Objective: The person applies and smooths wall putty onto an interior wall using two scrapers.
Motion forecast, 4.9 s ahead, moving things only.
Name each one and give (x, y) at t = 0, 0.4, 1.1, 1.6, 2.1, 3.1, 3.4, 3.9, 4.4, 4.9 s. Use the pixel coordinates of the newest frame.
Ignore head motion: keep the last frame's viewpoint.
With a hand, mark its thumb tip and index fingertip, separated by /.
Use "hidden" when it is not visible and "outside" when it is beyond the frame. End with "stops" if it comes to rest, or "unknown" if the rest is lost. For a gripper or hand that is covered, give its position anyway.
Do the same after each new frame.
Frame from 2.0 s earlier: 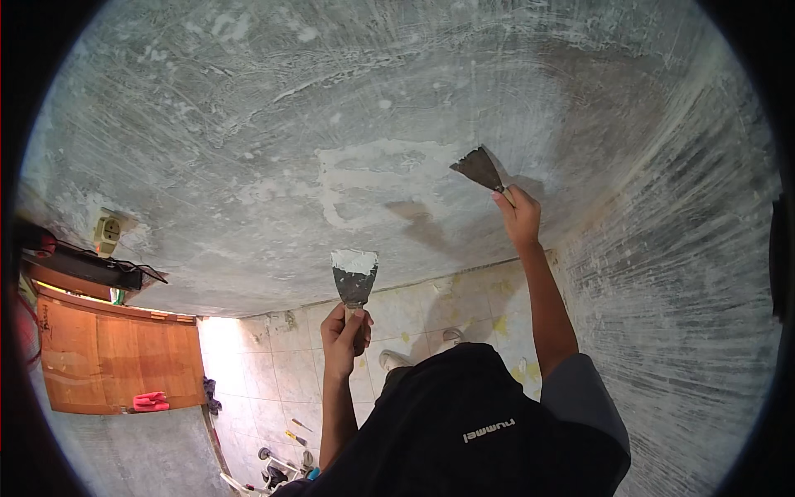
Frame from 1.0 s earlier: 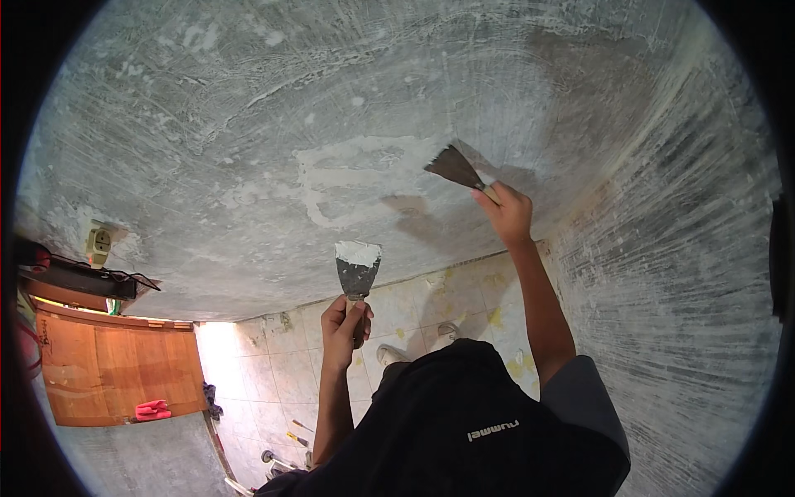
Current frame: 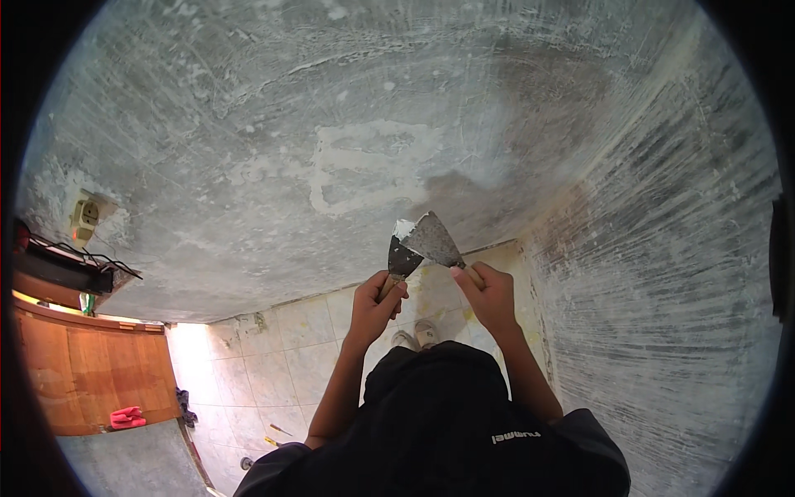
scraper loaded with white putty: (401, 263) (387, 255) (396, 239) (394, 228) (398, 215) stops
dark rusty scraper with wooden handle: (443, 248) (479, 260) (451, 157) (462, 155) (464, 149) (470, 141) (490, 162) (474, 200) (483, 142) (476, 142)
left hand: (400, 281)/(402, 291) (389, 274)/(393, 287) (405, 254)/(412, 260) (399, 244)/(406, 239) (404, 230)/(410, 235) (410, 227)/(414, 236) (411, 227)/(415, 232) (409, 228)/(412, 231) (412, 228)/(417, 238) (408, 229)/(415, 239)
right hand: (456, 272)/(478, 288) (488, 281)/(506, 298) (465, 177)/(474, 173) (470, 172)/(479, 168) (472, 167)/(481, 168) (479, 161)/(488, 168) (492, 182)/(505, 192) (487, 211)/(506, 219) (489, 160)/(498, 168) (482, 159)/(488, 161)

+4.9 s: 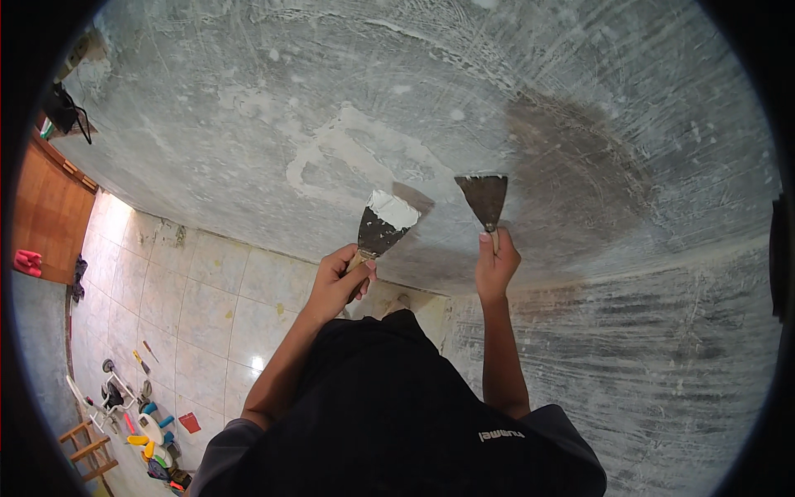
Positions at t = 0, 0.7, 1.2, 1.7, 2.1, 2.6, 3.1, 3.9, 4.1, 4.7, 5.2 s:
dark rusty scraper with wooden handle: (487, 212) (486, 213) (475, 232) (470, 220) (471, 221) (438, 246) (452, 248) (466, 224) (467, 227) (472, 224) (484, 221)
right hand: (482, 232)/(485, 236) (478, 231)/(480, 239) (472, 250)/(474, 258) (467, 240)/(471, 246) (467, 240)/(470, 246) (447, 270)/(456, 285) (454, 273)/(463, 290) (462, 242)/(465, 246) (464, 244)/(467, 249) (465, 245)/(466, 253) (478, 241)/(475, 252)

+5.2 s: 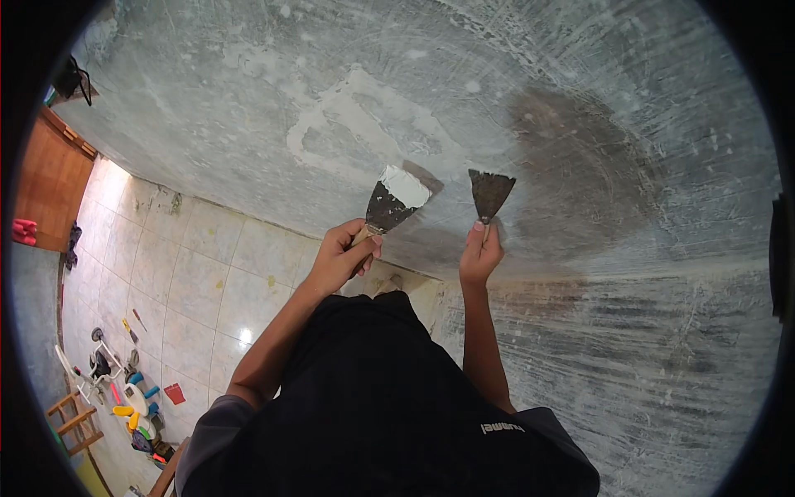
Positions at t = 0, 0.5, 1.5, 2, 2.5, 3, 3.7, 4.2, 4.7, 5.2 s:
scraper loaded with white putty: (384, 214) (387, 216) (375, 217) (356, 209) (365, 211) (360, 208) (371, 212) (377, 220) (364, 213) (372, 218)
dark rusty scraper with wooden handle: (487, 205) (477, 219) (459, 237) (425, 238) (470, 205) (475, 213) (483, 204) (455, 242) (422, 249) (452, 197)
left hand: (378, 241)/(379, 245) (380, 244)/(380, 248) (368, 241)/(368, 247) (355, 235)/(355, 242) (360, 236)/(359, 243) (357, 230)/(356, 241) (368, 236)/(365, 245) stops
right hand: (479, 224)/(475, 235) (467, 236)/(463, 247) (452, 252)/(455, 265) (431, 261)/(443, 280) (466, 228)/(469, 232) (470, 231)/(472, 235) (475, 227)/(473, 237) (448, 261)/(443, 274) (424, 274)/(426, 291) (442, 215)/(441, 227)

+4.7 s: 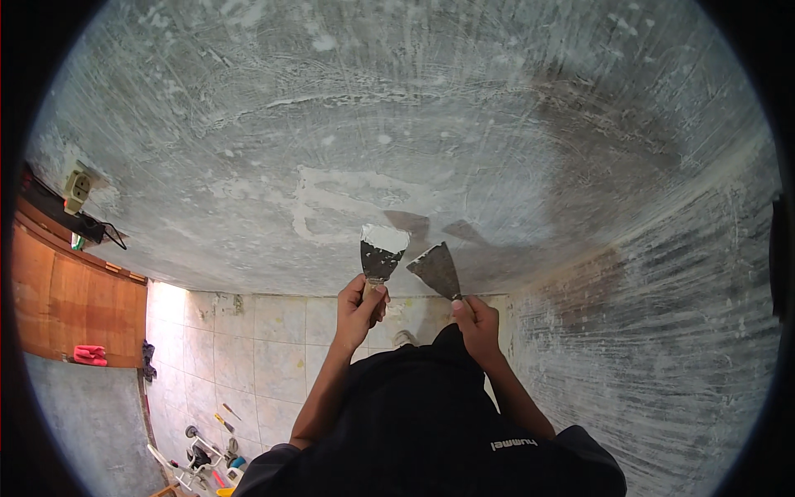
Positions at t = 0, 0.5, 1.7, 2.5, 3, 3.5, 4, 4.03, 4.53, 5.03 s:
dark rusty scraper with wooden handle: (443, 280) (456, 221) (441, 256) (456, 238) (462, 228) (465, 223) (454, 254) (454, 254) (442, 236) (439, 237)
right hand: (452, 301)/(462, 315) (453, 241)/(458, 251) (450, 272)/(460, 285) (454, 254)/(459, 265) (459, 245)/(455, 257) (463, 238)/(460, 251) (455, 269)/(449, 274) (455, 269)/(450, 274) (446, 251)/(448, 259) (445, 254)/(446, 262)

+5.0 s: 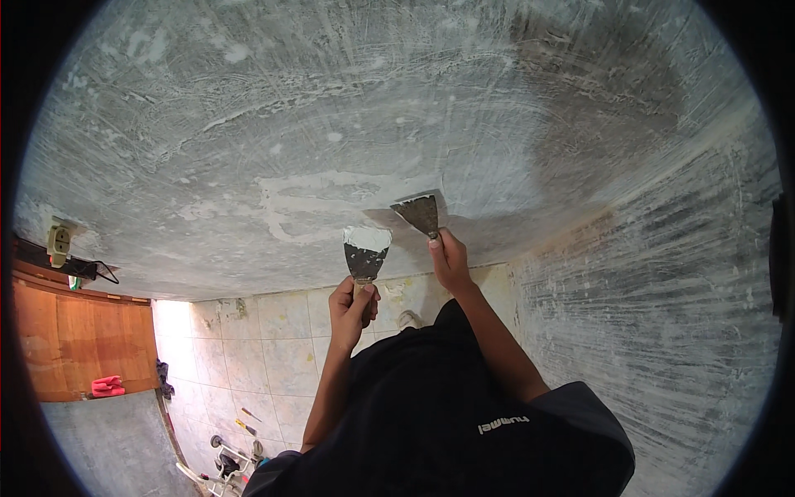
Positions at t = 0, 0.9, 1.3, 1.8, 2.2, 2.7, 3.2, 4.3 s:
scraper loaded with white putty: (364, 266) (354, 267) (354, 265) (349, 270) (353, 270) (358, 271) (359, 271) (366, 280)
dark rusty scraper with wooden handle: (425, 221) (418, 267) (437, 227) (429, 220) (430, 221) (429, 229) (431, 231) (463, 282)
right hand: (432, 238)/(435, 245) (432, 285)/(445, 297) (443, 245)/(447, 255) (431, 232)/(431, 238) (431, 236)/(430, 244) (432, 241)/(429, 252) (433, 245)/(432, 257) (463, 300)/(467, 305)

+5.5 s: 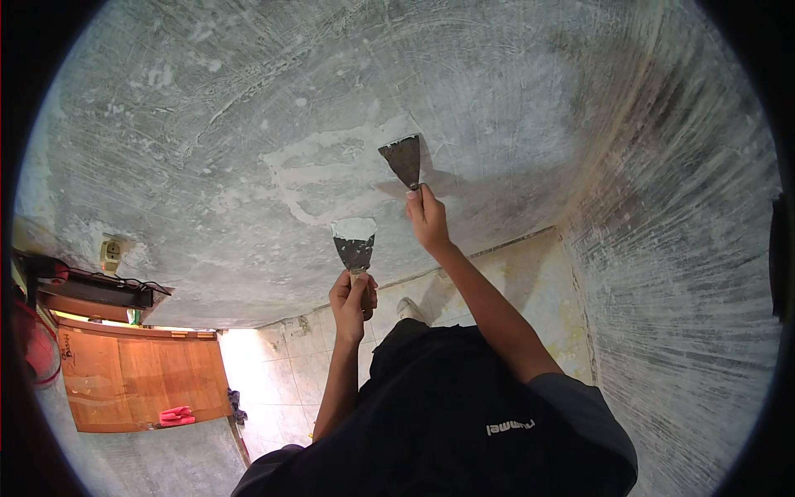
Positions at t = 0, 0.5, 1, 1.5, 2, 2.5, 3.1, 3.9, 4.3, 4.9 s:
scraper loaded with white putty: (355, 258) (333, 262) (325, 264) (325, 266) (319, 268) (320, 263) (366, 255) (357, 263) (360, 264) (365, 262)
dark rusty scraper with wooden handle: (407, 171) (396, 176) (392, 176) (378, 179) (381, 178) (385, 194) (406, 236) (417, 140) (422, 131) (419, 138)
left hand: (362, 271)/(369, 280) (341, 276)/(346, 283) (331, 278)/(337, 287) (330, 282)/(335, 289) (324, 281)/(330, 291) (326, 277)/(331, 286) (367, 271)/(370, 281) (361, 278)/(368, 287) (364, 279)/(370, 288) (367, 276)/(374, 285)
right hand: (409, 193)/(415, 203) (391, 191)/(383, 203) (384, 194)/(376, 206) (372, 197)/(362, 209) (374, 196)/(361, 207) (382, 215)/(368, 222) (428, 251)/(448, 253) (446, 143)/(458, 137) (448, 136)/(462, 130) (447, 142)/(464, 137)

